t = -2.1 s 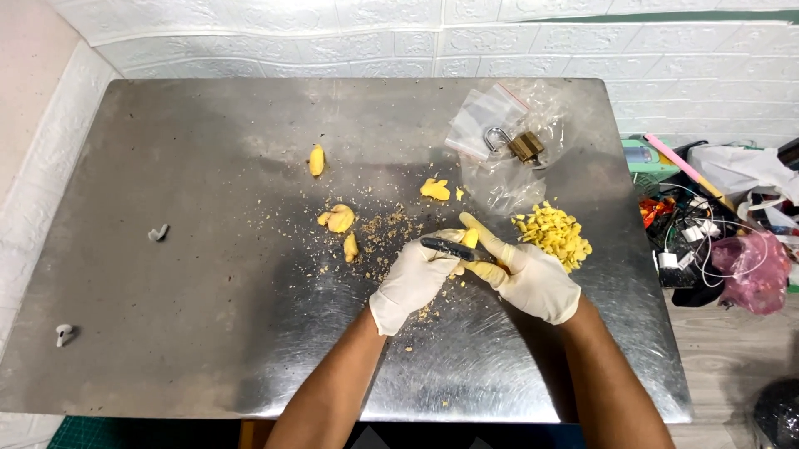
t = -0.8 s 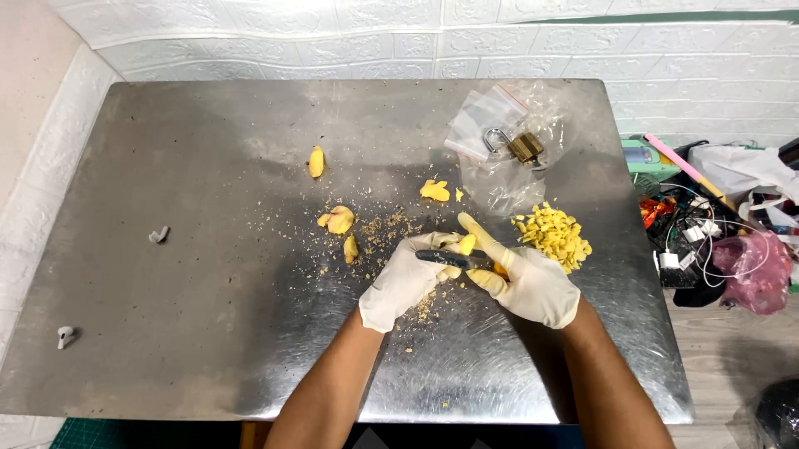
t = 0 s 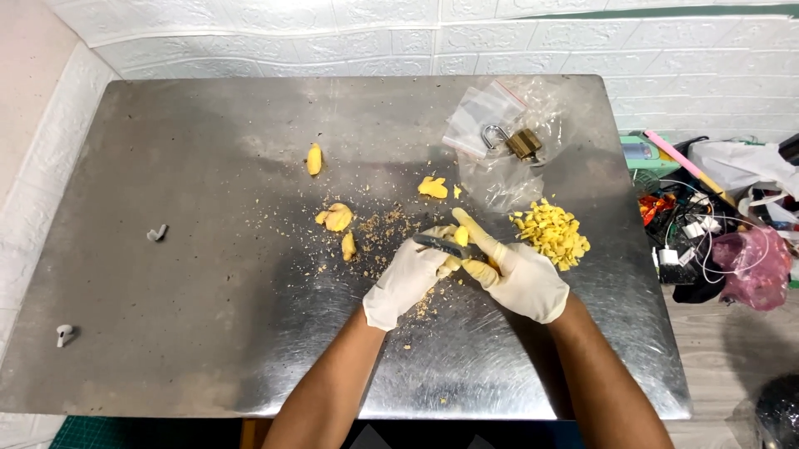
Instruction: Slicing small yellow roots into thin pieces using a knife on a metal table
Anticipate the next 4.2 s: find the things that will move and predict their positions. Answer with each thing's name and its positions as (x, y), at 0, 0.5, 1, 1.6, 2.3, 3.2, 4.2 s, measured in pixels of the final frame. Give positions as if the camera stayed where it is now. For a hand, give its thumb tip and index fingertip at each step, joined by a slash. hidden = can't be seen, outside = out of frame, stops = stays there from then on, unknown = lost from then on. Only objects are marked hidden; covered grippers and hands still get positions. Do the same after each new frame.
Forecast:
small knife with orange handle: (458, 252) (448, 271) (439, 269) (441, 259) (461, 233) (534, 208) (467, 235)
peeled yellow ginger piece: (461, 238) (455, 256) (444, 255) (446, 250) (436, 244) (427, 236) (450, 241)
left hand: (452, 244)/(458, 246) (455, 243)/(464, 262) (440, 237)/(453, 254) (438, 240)/(451, 248) (435, 228)/(441, 250) (421, 222)/(436, 234) (443, 228)/(446, 240)
right hand: (466, 263)/(459, 218) (454, 278)/(449, 224) (447, 282)/(447, 236) (440, 270)/(438, 228) (474, 247)/(474, 205) (530, 238)/(530, 217) (479, 258)/(488, 196)

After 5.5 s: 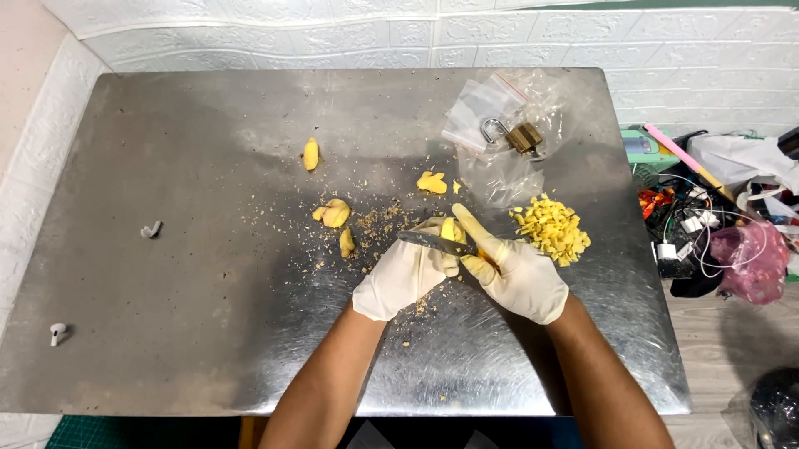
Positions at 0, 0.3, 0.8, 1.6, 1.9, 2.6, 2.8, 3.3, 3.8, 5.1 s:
small knife with orange handle: (454, 248) (454, 246) (450, 252) (436, 267) (438, 266) (444, 258) (446, 256) (445, 259) (442, 258) (447, 231)
peeled yellow ginger piece: (448, 232) (448, 230) (445, 240) (431, 254) (431, 253) (444, 245) stops
left hand: (445, 233)/(445, 240) (441, 227)/(449, 234) (443, 232)/(450, 232) (443, 244)/(451, 244) (439, 246)/(445, 246) (446, 237)/(442, 254) (447, 234)/(437, 253) (445, 242)/(436, 257) (441, 245)/(428, 262) (451, 234)/(443, 253)
right hand: (465, 261)/(462, 216) (464, 258)/(457, 217) (462, 262)/(451, 218) (451, 275)/(447, 225) (453, 273)/(447, 223) (455, 270)/(454, 222) (457, 273)/(458, 219) (455, 269)/(449, 223) (443, 267)/(439, 225) (454, 244)/(457, 218)

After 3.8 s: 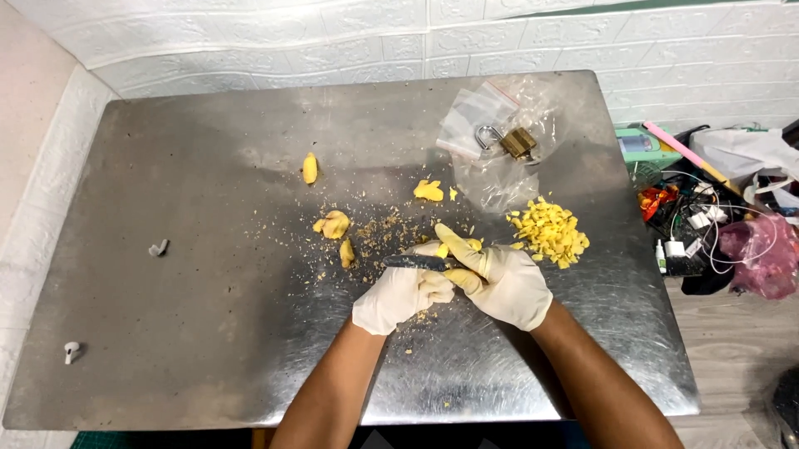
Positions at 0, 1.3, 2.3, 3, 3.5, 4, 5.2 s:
small knife with orange handle: (437, 264) (441, 238) (549, 199) (541, 197) (493, 205) (456, 242) (446, 228)
peeled yellow ginger piece: (441, 253) (442, 256) (422, 233) (438, 221) (435, 222) (455, 229) (447, 239)
left hand: (437, 252)/(424, 269) (445, 241)/(438, 259) (421, 222)/(442, 221) (441, 228)/(439, 200) (440, 230)/(436, 197) (465, 250)/(458, 222) (455, 250)/(455, 239)
right hand: (438, 274)/(433, 232) (448, 251)/(449, 225) (557, 220)/(554, 181) (544, 211)/(565, 178) (498, 232)/(513, 173) (469, 255)/(468, 208) (460, 247)/(460, 216)

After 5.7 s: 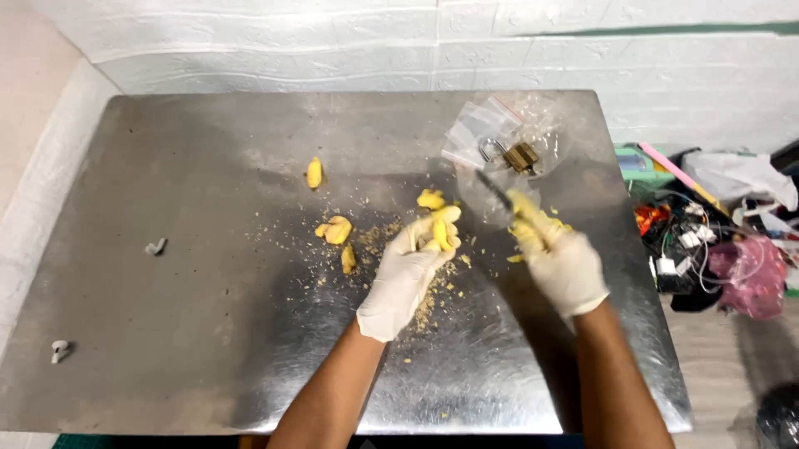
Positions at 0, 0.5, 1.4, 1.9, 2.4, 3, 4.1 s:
small knife with orange handle: (509, 205) (543, 216) (475, 262) (496, 257) (565, 206) (518, 220) (482, 236)
peeled yellow ginger piece: (441, 233) (439, 232) (456, 253) (489, 250) (526, 224) (486, 239) (448, 239)
left hand: (448, 236)/(450, 212) (441, 235)/(439, 207) (462, 274)/(449, 205) (476, 265)/(449, 207) (332, 239)/(432, 189) (461, 261)/(462, 224) (454, 243)/(458, 221)
right hand: (521, 230)/(518, 200) (553, 242)/(547, 210) (456, 268)/(454, 243) (477, 259)/(481, 246) (525, 222)/(529, 216) (496, 238)/(494, 237) (489, 256)/(509, 198)

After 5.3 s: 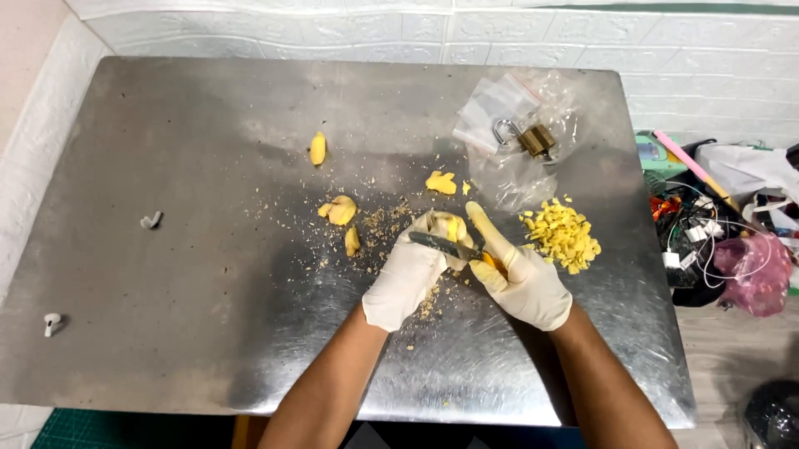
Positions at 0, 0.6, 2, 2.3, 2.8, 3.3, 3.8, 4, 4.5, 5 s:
small knife with orange handle: (461, 252) (452, 258) (466, 259) (466, 254) (471, 253) (463, 253) (461, 242) (468, 239) (491, 234) (476, 238)
peeled yellow ginger piece: (453, 231) (460, 243) (455, 245) (456, 248) (469, 241) (467, 244) (465, 252) (468, 249) (466, 234) (463, 224)
left hand: (446, 217)/(455, 223) (457, 224)/(458, 245) (465, 240)/(473, 255) (463, 252)/(444, 269) (462, 246)/(458, 265) (468, 251)/(454, 276) (466, 248)/(469, 262) (476, 239)/(490, 239) (466, 230)/(486, 216) (462, 238)/(470, 216)
right hand: (480, 266)/(477, 214) (474, 274)/(472, 217) (474, 270)/(466, 231) (474, 265)/(467, 233) (488, 264)/(478, 228) (476, 264)/(471, 229) (474, 260)/(471, 233) (472, 251)/(466, 225) (494, 244)/(479, 228) (471, 245)/(471, 202)

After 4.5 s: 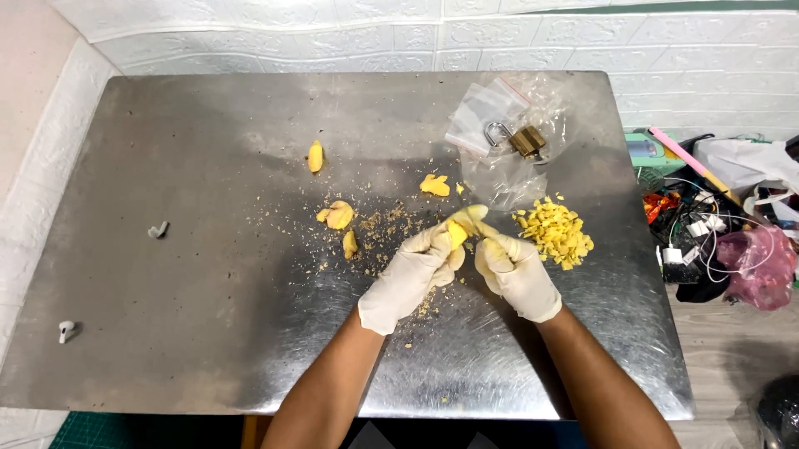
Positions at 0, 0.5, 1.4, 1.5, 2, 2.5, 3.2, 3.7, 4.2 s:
small knife with orange handle: (482, 233) (465, 237) (453, 239) (450, 241) (447, 241) (448, 244) (506, 200) (525, 178) (466, 224)
peeled yellow ginger piece: (456, 233) (455, 224) (451, 225) (450, 226) (448, 228) (450, 231) (438, 221) (442, 221) (445, 222)
left hand: (455, 230)/(475, 216) (454, 238)/(462, 217) (453, 241)/(459, 233) (452, 241)/(459, 234) (457, 225)/(460, 214) (474, 243)/(465, 218) (438, 234)/(456, 211) (560, 323)/(573, 306) (456, 221)/(466, 200)
right hand: (485, 242)/(470, 228) (461, 244)/(459, 203) (471, 254)/(464, 214) (471, 258)/(462, 217) (467, 258)/(459, 217) (464, 261)/(458, 217) (511, 223)/(525, 167) (529, 197)/(539, 158) (488, 242)/(490, 191)

